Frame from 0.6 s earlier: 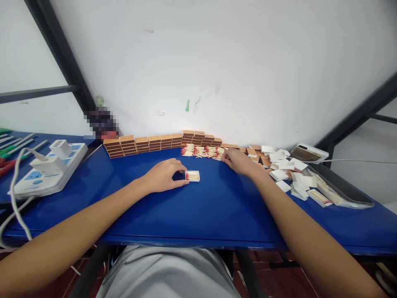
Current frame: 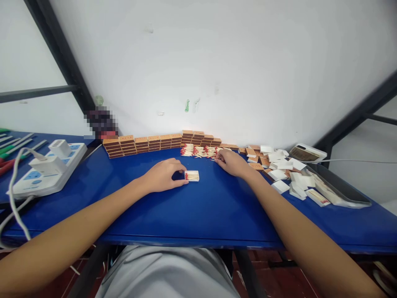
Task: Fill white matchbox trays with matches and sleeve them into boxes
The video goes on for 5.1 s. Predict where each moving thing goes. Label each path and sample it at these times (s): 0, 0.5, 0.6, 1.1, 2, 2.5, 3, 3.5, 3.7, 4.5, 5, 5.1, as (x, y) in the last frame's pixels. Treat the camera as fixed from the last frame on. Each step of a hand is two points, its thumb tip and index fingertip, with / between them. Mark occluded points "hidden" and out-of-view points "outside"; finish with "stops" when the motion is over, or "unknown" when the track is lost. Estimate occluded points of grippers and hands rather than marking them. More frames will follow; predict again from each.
red-tipped wooden match: hidden hidden hidden (215, 160) (214, 163) (190, 173) hidden hidden hidden hidden hidden hidden
red-tipped wooden match: hidden hidden hidden hidden hidden hidden hidden (217, 160) (216, 159) (209, 162) (192, 171) (192, 172)
right hand: (218, 160)/(217, 161) (218, 159)/(217, 161) (218, 159)/(217, 161) (218, 160)/(216, 161) (214, 161)/(215, 164) (192, 172)/(192, 174) (217, 157)/(215, 160) (220, 159)/(218, 160) (219, 159)/(218, 161) (212, 161)/(213, 164) (196, 171)/(195, 173) (196, 172)/(195, 174)

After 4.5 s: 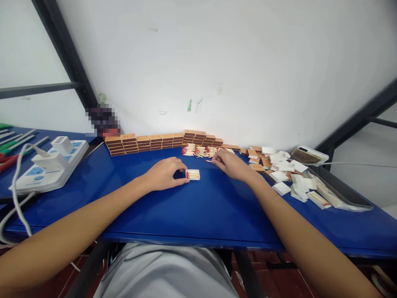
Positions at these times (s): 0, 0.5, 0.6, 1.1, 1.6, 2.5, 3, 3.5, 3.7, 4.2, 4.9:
red-tipped wooden match: (211, 162) (194, 171) (194, 171) hidden hidden hidden hidden hidden hidden hidden hidden
red-tipped wooden match: hidden hidden hidden hidden hidden hidden (218, 160) (203, 166) (195, 171) stops
right hand: (214, 161)/(214, 164) (197, 171)/(197, 173) (197, 171)/(197, 173) (223, 158)/(222, 160) (225, 159)/(224, 161) (223, 159)/(223, 161) (220, 159)/(220, 162) (206, 164)/(207, 168) (199, 170)/(200, 173) (202, 169)/(203, 171) (199, 171)/(201, 173)

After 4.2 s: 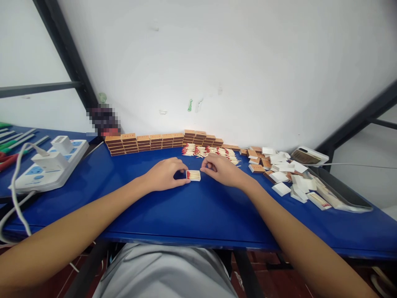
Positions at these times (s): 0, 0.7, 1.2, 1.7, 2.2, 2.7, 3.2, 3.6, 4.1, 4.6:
red-tipped wooden match: hidden hidden hidden hidden (218, 160) (216, 161) (196, 170) (193, 173) hidden hidden
right hand: (202, 169)/(203, 171) (199, 171)/(201, 173) (225, 160)/(224, 162) (223, 159)/(223, 162) (222, 160)/(221, 162) (218, 161)/(221, 163) (200, 169)/(202, 171) (196, 172)/(198, 173) (214, 159)/(214, 161) (223, 159)/(222, 161)

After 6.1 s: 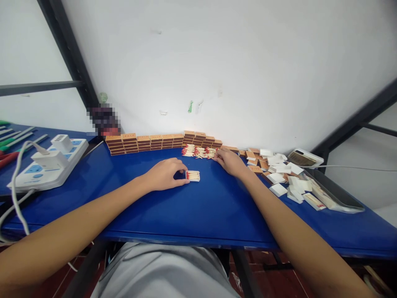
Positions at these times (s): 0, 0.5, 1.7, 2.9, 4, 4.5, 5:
red-tipped wooden match: hidden hidden (208, 162) (193, 173) hidden hidden hidden
right hand: (216, 158)/(216, 160) (216, 158)/(216, 160) (209, 161)/(212, 165) (198, 175)/(200, 177) (198, 175)/(199, 175) (210, 164)/(212, 170) (210, 168)/(211, 168)

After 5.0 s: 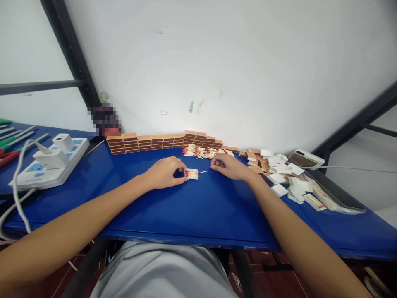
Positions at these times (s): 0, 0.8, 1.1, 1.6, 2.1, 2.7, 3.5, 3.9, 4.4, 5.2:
red-tipped wooden match: (204, 171) (202, 160) (201, 161) (201, 165) (194, 169) (193, 170) hidden hidden hidden hidden
right hand: (211, 168)/(212, 168) (201, 160)/(199, 161) (201, 161)/(198, 161) (201, 164)/(203, 165) (197, 167)/(198, 169) (197, 171)/(197, 172) (207, 161)/(206, 164) (212, 161)/(206, 159) (202, 158)/(203, 160) (208, 162)/(210, 166)

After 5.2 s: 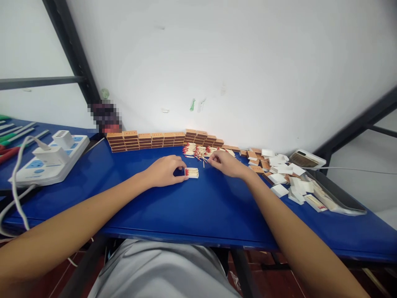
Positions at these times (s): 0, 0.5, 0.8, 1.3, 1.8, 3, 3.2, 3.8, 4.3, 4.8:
red-tipped wooden match: (205, 161) (205, 162) (202, 162) (193, 169) stops
right hand: (208, 161)/(211, 165) (207, 165)/(210, 170) (204, 164)/(207, 170) (195, 167)/(198, 170) (194, 168)/(195, 169) (197, 168)/(198, 170) (197, 169)/(197, 171) (196, 169)/(197, 171) (195, 170)/(196, 171) (197, 166)/(200, 168)

